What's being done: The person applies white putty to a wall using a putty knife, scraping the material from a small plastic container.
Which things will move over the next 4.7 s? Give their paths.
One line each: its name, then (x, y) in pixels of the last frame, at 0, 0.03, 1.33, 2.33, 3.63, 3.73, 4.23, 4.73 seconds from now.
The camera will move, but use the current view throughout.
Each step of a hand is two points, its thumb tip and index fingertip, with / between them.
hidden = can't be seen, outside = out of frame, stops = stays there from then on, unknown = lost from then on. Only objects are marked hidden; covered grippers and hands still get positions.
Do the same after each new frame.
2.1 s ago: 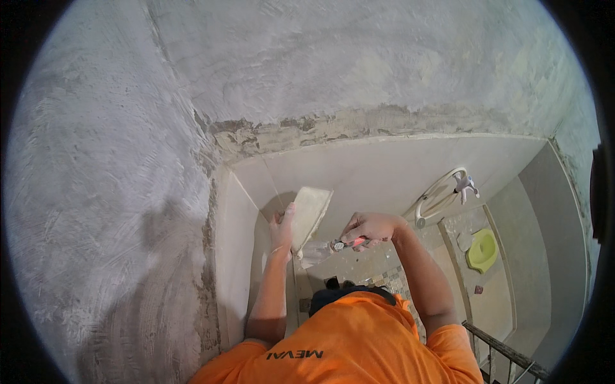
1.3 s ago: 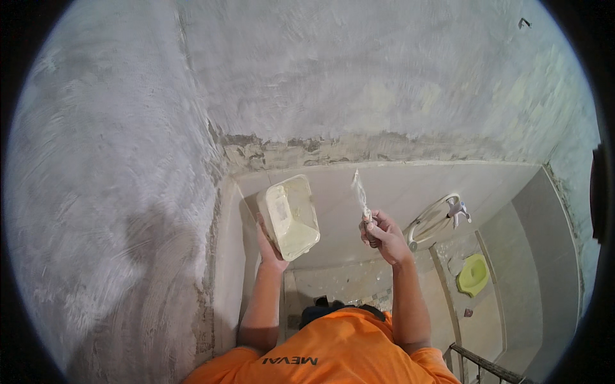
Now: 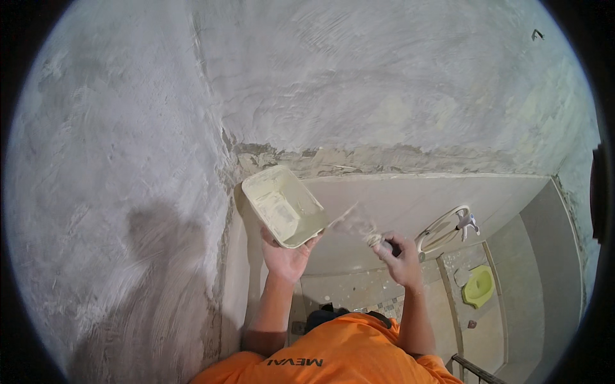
cream plastic putty container: (283, 205) (283, 206) (280, 210) (283, 211) (283, 222) (291, 222) (297, 221) (297, 222)
putty knife with black and red handle: (368, 234) (364, 240) (341, 182) (340, 180) (399, 192) (433, 199) (359, 203) (423, 201)
left hand: (264, 220)/(290, 202) (263, 220)/(289, 202) (263, 223)/(286, 207) (260, 220)/(278, 202) (260, 229)/(278, 210) (265, 228)/(284, 211) (275, 226)/(294, 211) (273, 229)/(292, 213)
right hand: (376, 246)/(379, 244) (373, 251)/(377, 247) (353, 196)/(359, 196) (349, 192)/(356, 196) (407, 201)/(410, 208) (431, 206)/(434, 213) (364, 223)/(369, 213) (417, 220)/(424, 210)

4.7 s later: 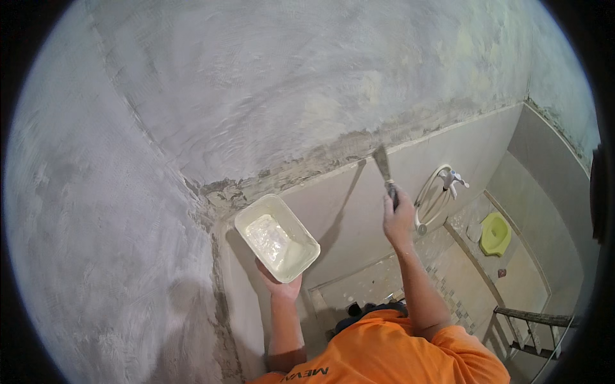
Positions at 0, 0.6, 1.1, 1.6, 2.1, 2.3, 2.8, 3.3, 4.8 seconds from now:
cream plastic putty container: (277, 238) (268, 231) (265, 240) (261, 242) (264, 242) (270, 240) (270, 245) (271, 242) (281, 248)
putty knife with black and red handle: (387, 177) (353, 123) (227, 170) (306, 147) (234, 188) (231, 178) (293, 171) (243, 192) (310, 189)
left hand: (257, 251)/(269, 232) (248, 243)/(262, 223) (248, 259)/(256, 234) (245, 262)/(252, 242) (252, 257)/(257, 240) (254, 256)/(260, 240) (255, 262)/(262, 244) (254, 259)/(263, 240) (263, 266)/(272, 249)
right hand: (388, 197)/(393, 184) (352, 139)/(355, 156) (238, 169)/(262, 163) (315, 149)/(345, 158) (247, 190)/(272, 185) (242, 184)/(267, 183) (301, 178)/(326, 186) (252, 194)/(273, 192) (316, 198)/(326, 197)

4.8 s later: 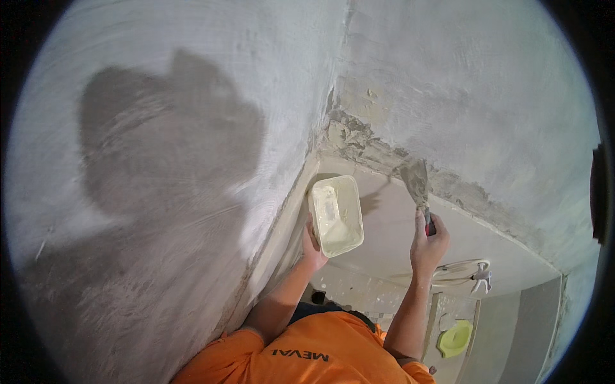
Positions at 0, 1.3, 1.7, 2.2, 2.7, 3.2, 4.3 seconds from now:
putty knife with black and red handle: (421, 199) (397, 180) (374, 245) (369, 258) (397, 238) (385, 153) (366, 158)
left hand: (309, 217)/(326, 208) (311, 212)/(333, 204) (310, 213)/(327, 205) (311, 213)/(327, 205) (316, 210)/(343, 202) (324, 210)/(344, 202) (310, 217)/(329, 205)
right hand: (421, 211)/(424, 216) (426, 194)/(437, 198) (394, 255)/(401, 257) (384, 265)/(383, 279) (428, 256)/(426, 240) (416, 167)/(421, 159) (391, 163)/(399, 166)

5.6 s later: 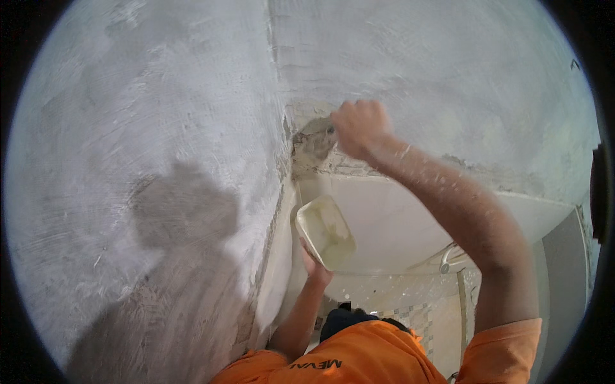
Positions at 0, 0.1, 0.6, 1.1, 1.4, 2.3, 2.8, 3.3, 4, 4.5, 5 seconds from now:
cream plastic putty container: (326, 232) (322, 233) (321, 231) (323, 230) (325, 232) (322, 229) (323, 225) (324, 225) (322, 224) (318, 221) (335, 221)
putty knife with black and red handle: (324, 137) (332, 117) (350, 151) (326, 173) (384, 177) (388, 108) (337, 174) (315, 147) (359, 151) (352, 143) (413, 232)
left hand: (302, 237)/(318, 226) (299, 238)/(315, 225) (296, 239)/(311, 225) (301, 238)/(316, 226) (301, 238)/(317, 227) (296, 235)/(312, 223) (299, 232)/(317, 218) (300, 230)/(313, 217) (298, 231)/(313, 218) (296, 227)/(311, 214) (306, 226)/(323, 217)
right hand: (344, 127)/(350, 129) (355, 113)/(366, 115) (367, 157)/(391, 160) (341, 183)/(355, 188) (393, 185)/(403, 189) (409, 111)/(422, 110) (363, 179)/(375, 175) (338, 146)/(338, 147) (378, 157)/(393, 153) (370, 145)/(384, 147) (423, 243)/(425, 264)

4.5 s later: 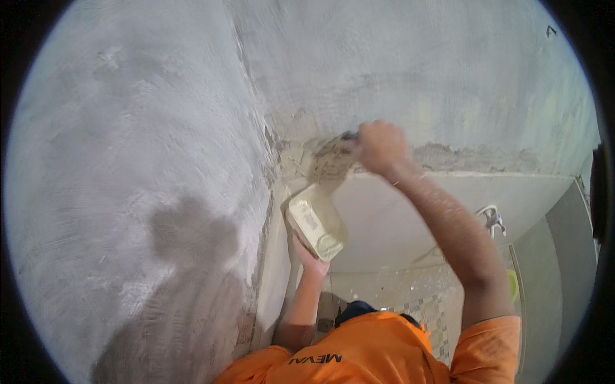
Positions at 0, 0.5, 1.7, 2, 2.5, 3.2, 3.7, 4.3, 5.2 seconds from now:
cream plastic putty container: (316, 223) (333, 221) (348, 223) (336, 228) (319, 222) (319, 224) (325, 225) (324, 222) (318, 225)
putty knife with black and red handle: (338, 144) (407, 224) (376, 223) (327, 161) (367, 106) (331, 174) (292, 161) (382, 98) (349, 90)
left hand: (295, 230)/(309, 217) (304, 228)/(320, 218) (322, 229)/(341, 219) (315, 235)/(332, 223) (313, 229)/(317, 216) (302, 230)/(316, 216) (304, 233)/(318, 219) (306, 232)/(315, 215) (301, 231)/(311, 216)
right hand: (355, 143)/(370, 144) (418, 234)/(423, 255) (386, 231)/(382, 253) (346, 166)/(358, 158) (382, 108)/(399, 99) (354, 180)/(363, 178) (315, 160)/(316, 162) (396, 85)/(411, 80) (367, 84)/(384, 76)

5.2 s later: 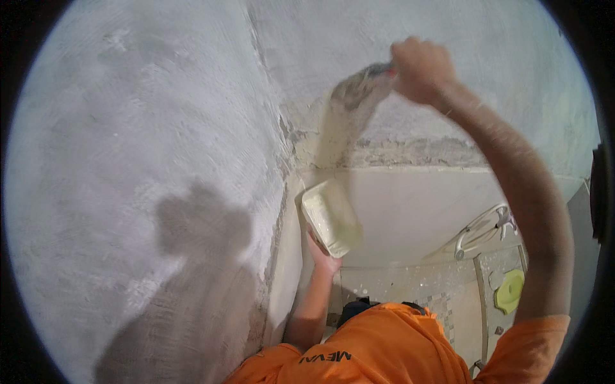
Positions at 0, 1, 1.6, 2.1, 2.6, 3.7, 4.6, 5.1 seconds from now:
cream plastic putty container: (332, 218) (339, 207) (345, 209) (344, 209) (346, 213) (343, 215) (344, 213) (340, 215)
putty knife with black and red handle: (367, 80) (321, 130) (468, 164) (348, 158) hidden (336, 95) (372, 67) (375, 112)
left hand: (315, 223)/(325, 208) (314, 215)/(331, 203) (319, 214)/(336, 202) (319, 216)/(336, 204) (323, 216)/(341, 201) (322, 218)/(337, 205) (322, 219)/(338, 207) (316, 221)/(332, 207)
right hand: (385, 75)/(403, 66) (332, 140)/(350, 149) (470, 172)/(475, 193) (365, 160)/(378, 154) (348, 110)/(356, 115) (346, 67)/(353, 69) (385, 63)/(405, 54) (387, 107)/(398, 90)

